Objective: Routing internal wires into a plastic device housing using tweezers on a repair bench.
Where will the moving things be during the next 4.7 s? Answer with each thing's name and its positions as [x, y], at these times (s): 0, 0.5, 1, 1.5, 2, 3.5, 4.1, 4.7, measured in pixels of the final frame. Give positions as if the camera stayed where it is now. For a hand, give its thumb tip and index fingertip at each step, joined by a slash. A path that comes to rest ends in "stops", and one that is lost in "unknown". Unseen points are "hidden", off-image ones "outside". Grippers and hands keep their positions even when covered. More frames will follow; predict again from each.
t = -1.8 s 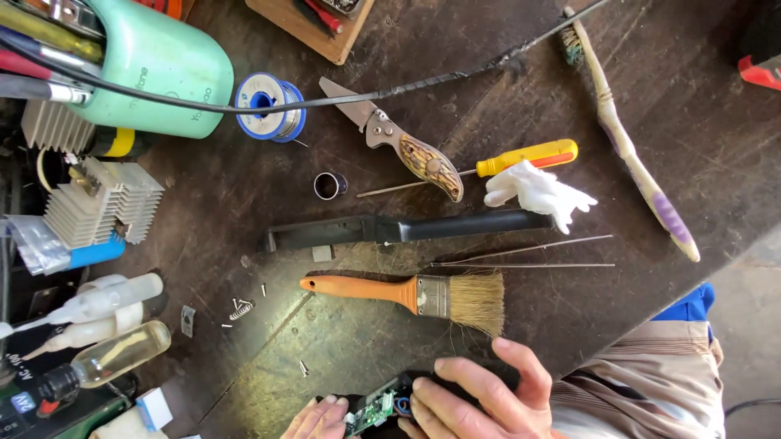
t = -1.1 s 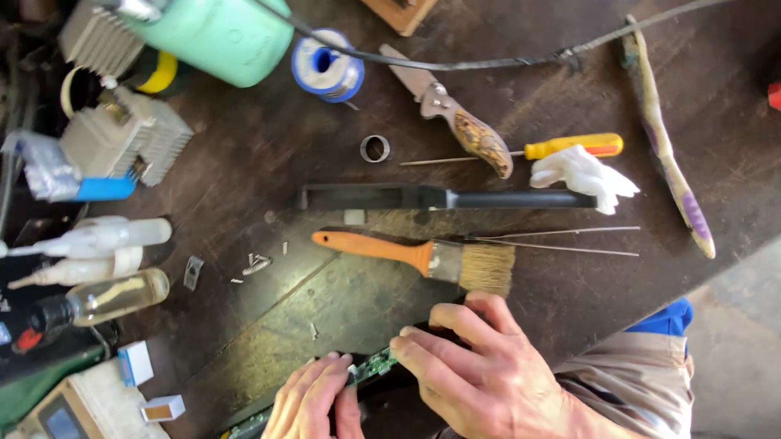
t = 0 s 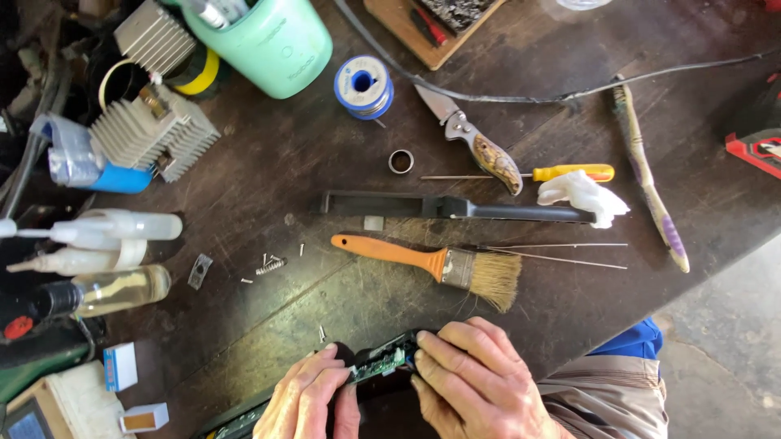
black plastic device housing with circuit board and green wires: [342, 376] [360, 368] [346, 371] [331, 374] [320, 385] [307, 377] [314, 380] [295, 388]
left hand: [353, 370]/[348, 370] [360, 383]/[349, 369] [367, 384]/[353, 378] [365, 376]/[355, 377] [361, 377]/[352, 378] [339, 373]/[347, 373] [318, 410]/[284, 385] [239, 415]/[233, 397]
right hand: [409, 372]/[417, 359] [429, 360]/[424, 354] [417, 361]/[412, 351] [403, 352]/[400, 351] [402, 354]/[399, 355] [383, 357]/[396, 354] [388, 362]/[404, 363] [396, 360]/[400, 349]

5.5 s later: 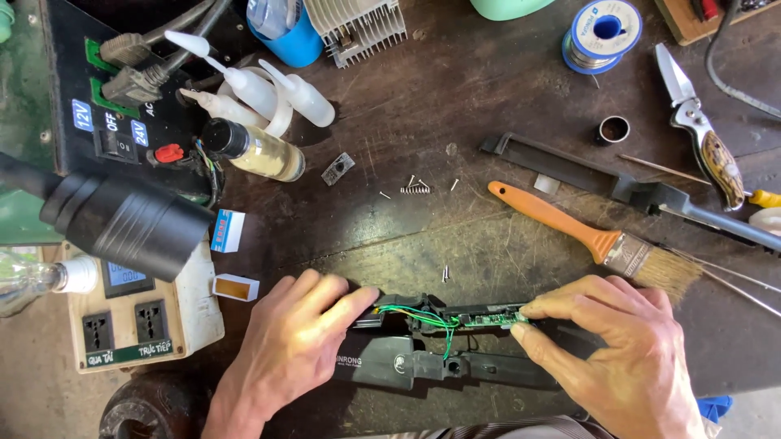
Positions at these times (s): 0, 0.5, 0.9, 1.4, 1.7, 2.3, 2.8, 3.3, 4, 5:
black plastic device housing with circuit board and green wires: [409, 316] [415, 308] [412, 314] [411, 316] [410, 313] [443, 313] [436, 308] [438, 315] stops
left hand: [344, 312]/[369, 295] [370, 306]/[360, 302] [367, 310]/[386, 294] [375, 323]/[350, 324] [364, 322]/[356, 320] [453, 327]/[470, 313] [479, 331]/[489, 312] [476, 340]/[487, 311] [475, 332]/[488, 321] [473, 336]/[488, 319]
right hand: [518, 329]/[526, 322] [519, 323]/[526, 315] [520, 326]/[528, 318] [518, 324]/[528, 313] [519, 319]/[529, 307] [518, 321]/[534, 305] [517, 328]/[532, 299] [561, 383]/[577, 376] [599, 322]/[571, 300] [560, 317]/[552, 309]

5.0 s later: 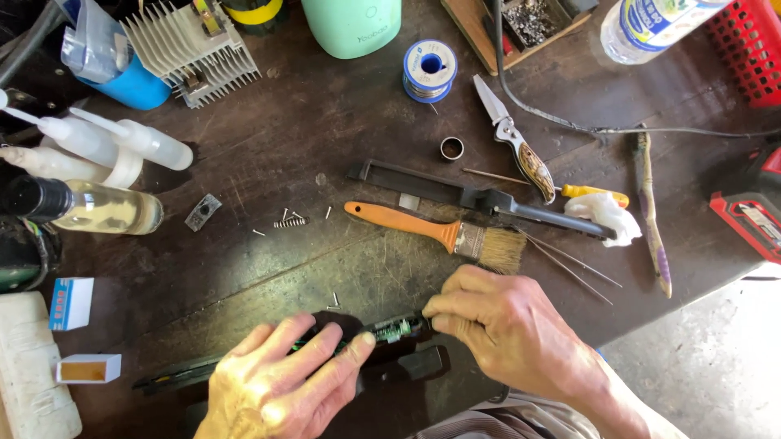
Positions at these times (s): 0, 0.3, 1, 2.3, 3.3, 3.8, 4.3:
long metal tweezers: [569, 262] [569, 262] [569, 262] [569, 262] [569, 262] [634, 305] [542, 309]
left hand: [355, 360]/[366, 339] [344, 356]/[367, 340] [366, 350]/[335, 337] [349, 349]/[363, 340] [350, 351]/[365, 338] [369, 360]/[354, 342] [352, 367]/[363, 341]
right hand: [433, 321]/[426, 315] [428, 327]/[428, 313] [433, 317]/[434, 319] [422, 341]/[418, 302] [555, 280]/[573, 255] [624, 326]/[630, 312] [516, 320]/[506, 314]

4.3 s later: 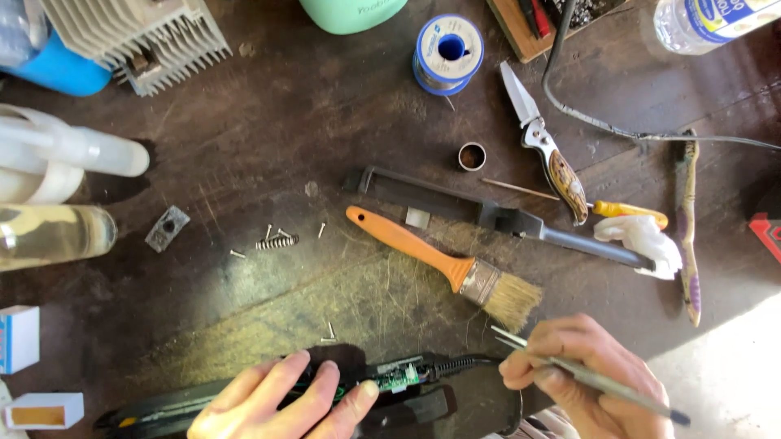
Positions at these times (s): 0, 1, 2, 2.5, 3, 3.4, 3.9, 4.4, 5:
black plastic device housing with circuit board and green wires: [311, 389] [295, 401] [298, 396] [299, 401] [298, 408] [309, 391] [305, 390] [306, 403] [296, 405]
long metal tweezers: [586, 374] outside [499, 426] outside outside [489, 400] [444, 376] [435, 395] [430, 396]
left hand: [355, 412]/[368, 381] [338, 395]/[363, 393] [343, 405]/[367, 385] [348, 395]/[364, 391] [349, 402]/[360, 399] [359, 400]/[363, 395] [362, 405]/[364, 399] [359, 438]/[366, 416] [238, 431]/[244, 424]
right hand: [548, 376]/[531, 358] [447, 435]/[456, 402] [446, 424]/[452, 396] outside/[449, 410] outside/[457, 417] [460, 380]/[452, 363] [437, 373]/[425, 350] [407, 381]/[421, 364] [407, 375]/[431, 364]

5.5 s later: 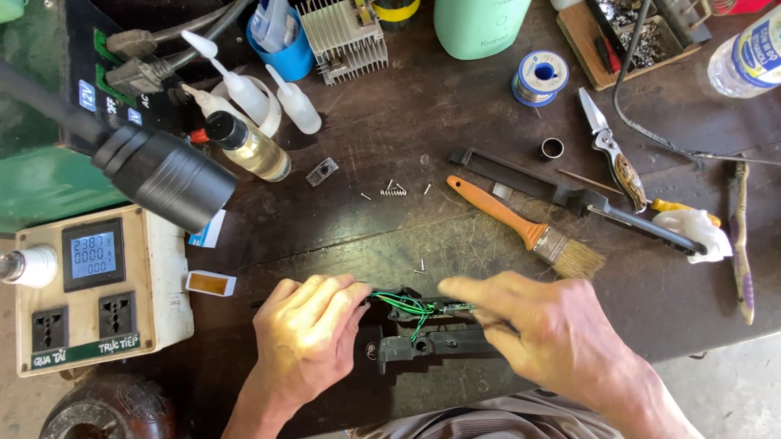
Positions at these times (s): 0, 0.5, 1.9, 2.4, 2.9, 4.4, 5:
long metal tweezers: [494, 317] [480, 306] [460, 307] [456, 316] [470, 324] [473, 336] [541, 359]
left hand: [363, 295]/[366, 292] [367, 300]/[366, 292] [378, 305]/[390, 308] [396, 313]/[393, 313] [362, 313]/[393, 321] stops
right hand: [494, 319]/[447, 287] [518, 333]/[430, 310] [502, 331]/[416, 313] [506, 329]/[444, 306] [501, 330]/[454, 310] [505, 334]/[453, 318] [565, 344]/[496, 340]

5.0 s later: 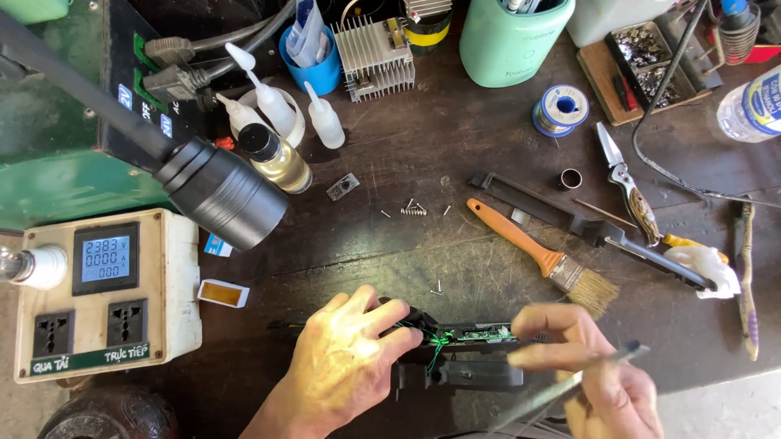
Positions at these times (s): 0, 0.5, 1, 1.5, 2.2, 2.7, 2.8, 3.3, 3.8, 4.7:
long metal tweezers: [567, 387] [567, 330] [550, 290] [545, 282] [573, 325] [495, 365] [493, 365] [493, 362] [490, 364] [494, 357]
left hand: [382, 335]/[409, 343] [384, 338]/[415, 335] [383, 333]/[415, 335] [386, 335]/[412, 337] [386, 332]/[409, 336] [392, 337]/[408, 334] [392, 340]/[406, 335] [398, 340]/[406, 335] [392, 334]/[397, 342] [381, 326]/[393, 337]
right hand: [595, 373]/[519, 365] [544, 351]/[545, 332] [515, 305]/[517, 291] [524, 300]/[516, 280] [519, 323]/[524, 303] [447, 354]/[459, 347] [445, 352]/[458, 346] [445, 352]/[456, 346] [445, 349]/[457, 346] [447, 343]/[459, 341]

